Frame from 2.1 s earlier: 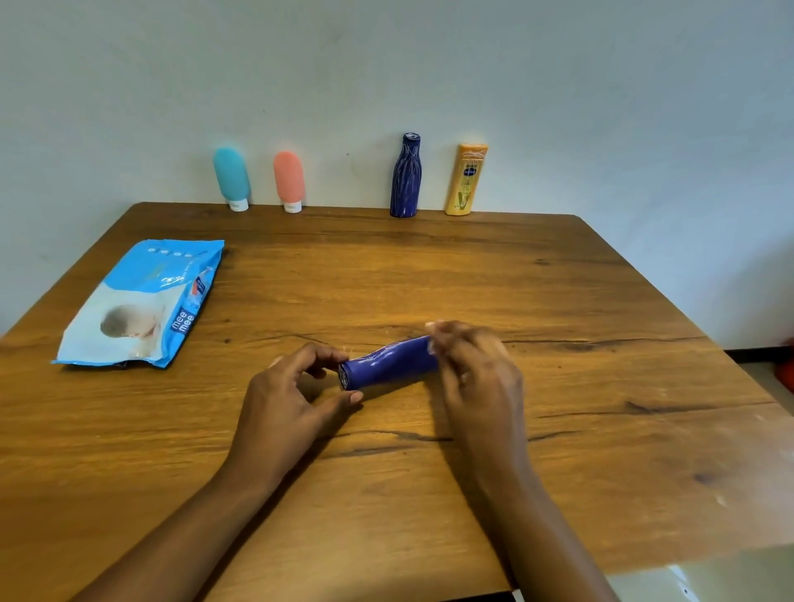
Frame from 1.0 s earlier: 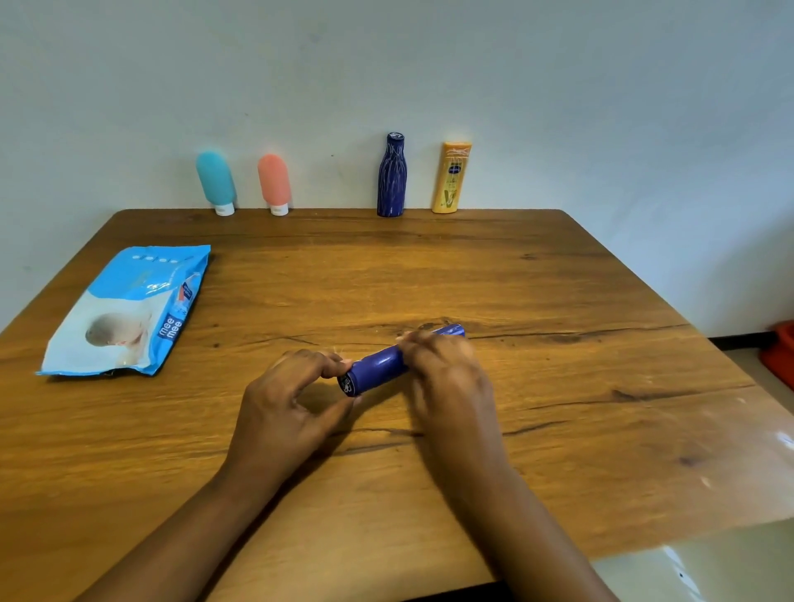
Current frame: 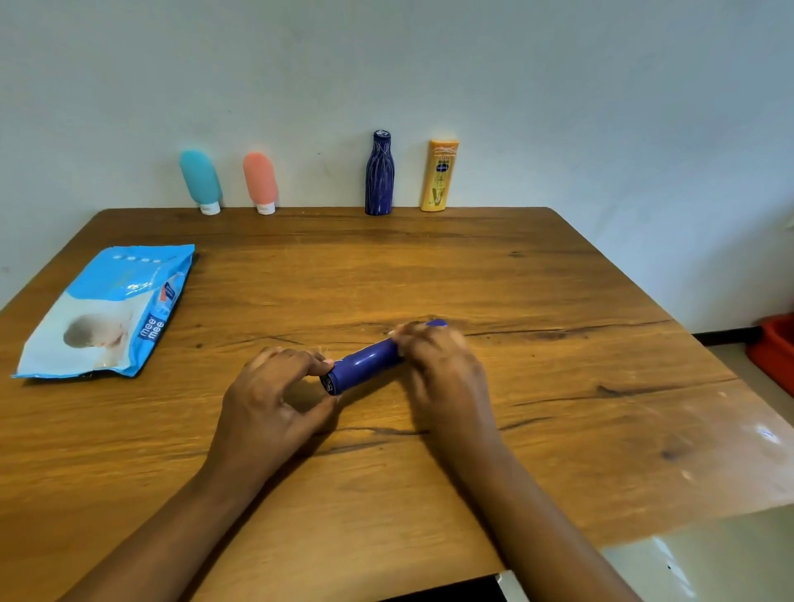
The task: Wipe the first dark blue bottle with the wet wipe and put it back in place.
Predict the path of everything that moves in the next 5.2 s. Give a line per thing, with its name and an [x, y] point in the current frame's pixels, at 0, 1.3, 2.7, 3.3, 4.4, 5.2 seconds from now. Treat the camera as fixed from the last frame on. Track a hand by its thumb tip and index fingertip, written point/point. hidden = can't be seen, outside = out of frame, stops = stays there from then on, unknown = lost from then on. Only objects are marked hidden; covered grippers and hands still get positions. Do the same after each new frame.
dark blue bottle: [382, 355] [392, 359] [390, 364] [388, 361] [396, 367] [399, 364]
crumpled white wet wipe: hidden [474, 321] [363, 382] hidden [399, 358] [374, 373]
left hand: [334, 407]/[329, 370] [339, 411]/[335, 367] [345, 419]/[335, 381] [344, 403]/[336, 359] [357, 419]/[344, 376] [360, 423]/[347, 388]
right hand: [403, 364]/[393, 333] [483, 321]/[477, 300] [361, 373]/[348, 350] [358, 376]/[351, 361] [405, 391]/[397, 359] [384, 407]/[375, 379]

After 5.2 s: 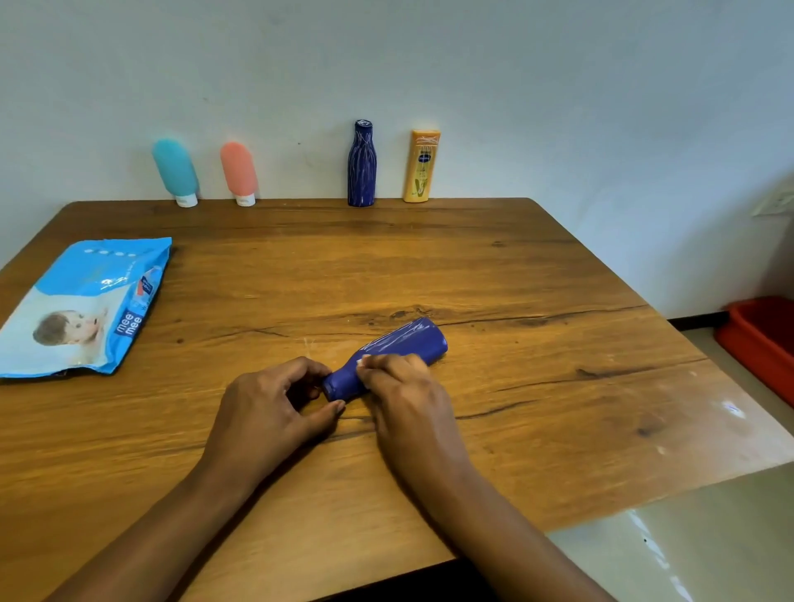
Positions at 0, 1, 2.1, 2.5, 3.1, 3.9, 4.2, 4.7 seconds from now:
dark blue bottle: [387, 353] [384, 360] [391, 350] [382, 358] [386, 353] [361, 339] [344, 330] [374, 344]
crumpled white wet wipe: [362, 362] hidden hidden [406, 333] [327, 376] [473, 298] [455, 264] [384, 263]
left hand: [349, 412]/[335, 377] [348, 410]/[334, 384] [345, 407]/[335, 384] [344, 405]/[331, 376] [339, 405]/[333, 373] [315, 369]/[306, 332] [347, 302]/[331, 265] [396, 310]/[375, 279]
right hand: [372, 395]/[363, 368] [398, 362]/[384, 334] [376, 384]/[366, 355] [416, 360]/[404, 334] [340, 411]/[324, 379] [479, 307]/[473, 281] [453, 266]/[452, 225] [393, 267]/[360, 233]

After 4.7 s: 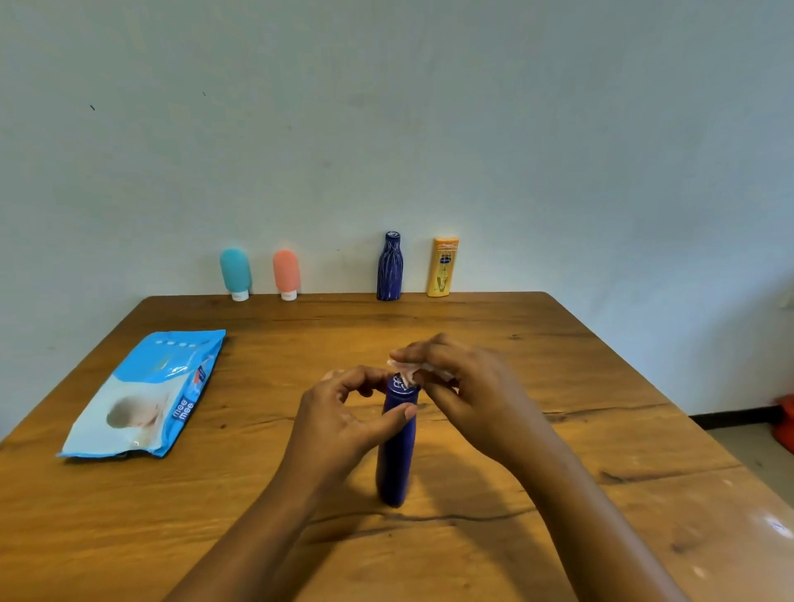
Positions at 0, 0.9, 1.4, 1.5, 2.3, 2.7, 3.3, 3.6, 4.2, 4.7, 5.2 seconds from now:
dark blue bottle: [397, 442] [394, 448] [396, 449] [396, 448] [396, 451] [396, 456] [393, 449] [343, 431] [351, 438] [360, 440] [364, 442]
crumpled white wet wipe: [407, 370] [405, 398] [435, 390] [424, 371] [407, 393] [372, 396] [428, 401] [433, 395] [380, 451] [345, 435] [411, 402]
left hand: [416, 411]/[399, 382] [410, 423]/[400, 386] [409, 423]/[398, 385] [410, 423]/[399, 387] [410, 422]/[398, 386] [401, 422]/[396, 401] [407, 432]/[389, 390] [321, 468]/[337, 413] [324, 500]/[326, 464] [325, 488]/[321, 452] [326, 486]/[322, 451]
right hand: [414, 373]/[388, 344] [432, 406]/[400, 399] [444, 389]/[412, 373] [435, 371]/[406, 353] [416, 384]/[389, 370] [403, 428]/[372, 400] [438, 399]/[419, 375] [447, 396]/[433, 371] [389, 450]/[373, 430] [354, 474]/[344, 437] [415, 426]/[407, 400]

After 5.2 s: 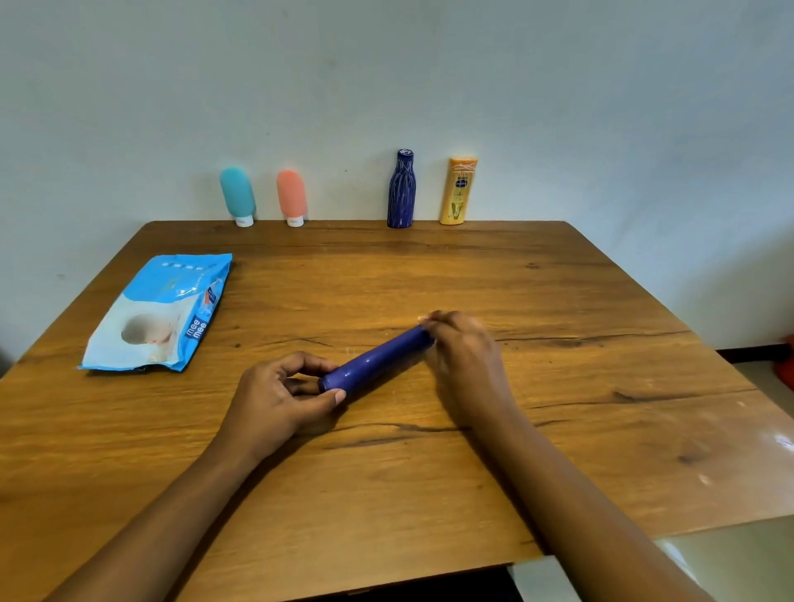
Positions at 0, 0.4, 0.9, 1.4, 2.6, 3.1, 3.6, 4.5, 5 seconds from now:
dark blue bottle: [378, 359] [376, 364] [384, 351] [390, 362] [389, 365] [394, 364] [403, 329] [393, 339] [386, 366]
crumpled white wet wipe: [426, 323] [414, 331] [344, 367] [337, 364] [436, 337] [479, 339] [465, 297] [444, 324] [408, 364]
left hand: [342, 399]/[337, 366] [346, 404]/[337, 365] [349, 408]/[338, 367] [347, 403]/[337, 369] [345, 406]/[343, 363] [361, 402]/[344, 371] [356, 382]/[343, 337] [384, 358]/[387, 308] [332, 392]/[343, 346]
right hand: [429, 346]/[422, 320] [421, 357]/[414, 333] [358, 392]/[346, 364] [348, 388]/[335, 357] [443, 342]/[429, 327] [491, 339]/[478, 321] [471, 302]/[461, 283] [458, 332]/[451, 304] [418, 386]/[400, 362]

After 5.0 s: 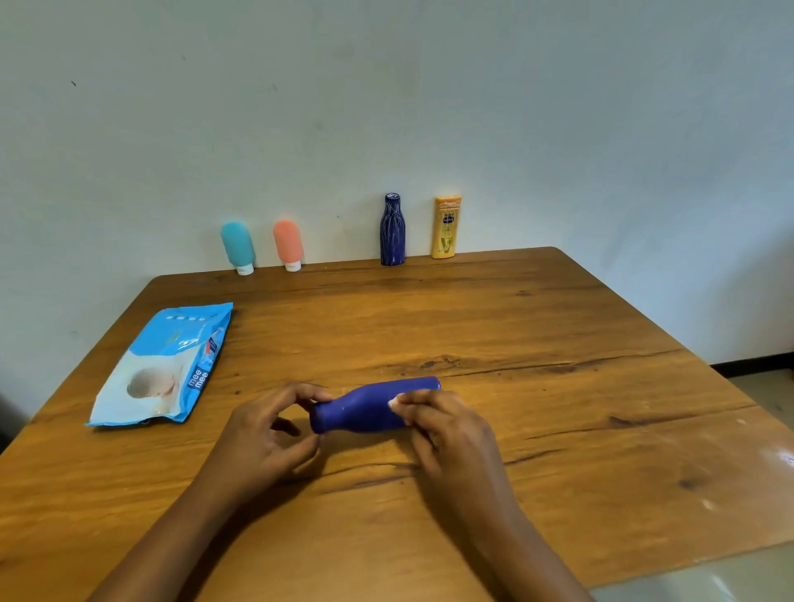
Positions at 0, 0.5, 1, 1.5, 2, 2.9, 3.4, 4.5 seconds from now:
dark blue bottle: [376, 407] [382, 411] [405, 362] [389, 379] [378, 374] [374, 374] [367, 372] [349, 310]
crumpled white wet wipe: [397, 403] [445, 380] [482, 343] [393, 334] [398, 367] [380, 368] [375, 370] [421, 321]
left hand: [324, 436]/[334, 390] [403, 440]/[404, 359] [430, 392]/[419, 325] [412, 389]/[400, 330] [403, 393]/[393, 330] [395, 384]/[383, 329] [377, 383]/[367, 329] [345, 321]/[348, 298]
right hand: [408, 424]/[389, 402] [454, 389]/[438, 357] [493, 336]/[472, 314] [401, 333]/[378, 308] [403, 353]/[370, 332] [392, 361]/[364, 352] [387, 367]/[368, 348] [427, 325]/[428, 304]

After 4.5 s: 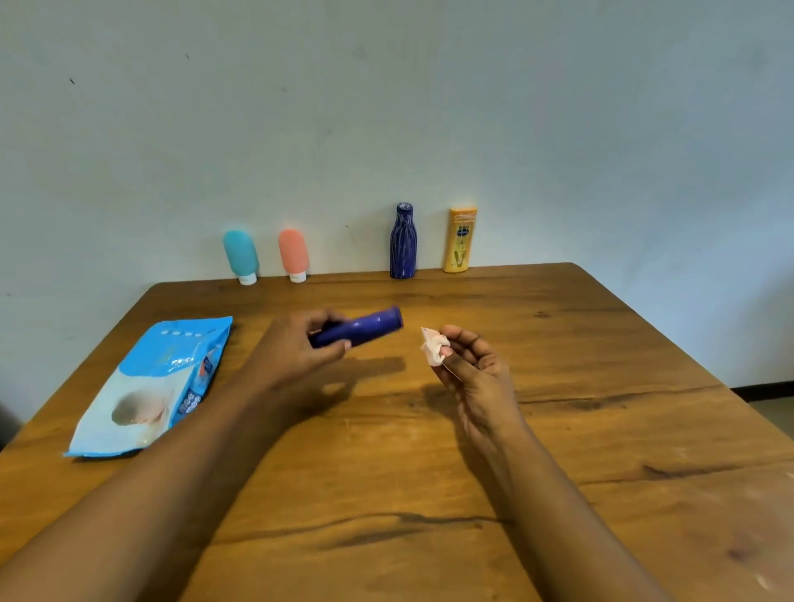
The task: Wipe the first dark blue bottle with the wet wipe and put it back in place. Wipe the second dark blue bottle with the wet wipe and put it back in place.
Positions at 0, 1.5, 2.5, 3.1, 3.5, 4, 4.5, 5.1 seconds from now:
dark blue bottle: [355, 330] [350, 242] stops
dark blue bottle: [403, 242] [403, 242] [414, 230] [406, 401] [402, 429] stops
crumpled white wet wipe: [434, 346] [394, 310] [440, 281] [445, 361] [380, 431] [385, 420] [390, 410] hidden
left hand: [350, 342]/[354, 317] [329, 240]/[318, 219] [398, 209]/[407, 196] [366, 425]/[354, 399] [364, 476]/[347, 444] [358, 479]/[348, 448] [361, 475]/[347, 436] [360, 474]/[346, 439]
right hand: [441, 352]/[442, 329] [401, 306]/[393, 296] [442, 285]/[445, 270] [442, 370]/[451, 348] [387, 445]/[374, 425] [362, 489]/[350, 448] [396, 438]/[389, 406] [381, 436]/[371, 407]

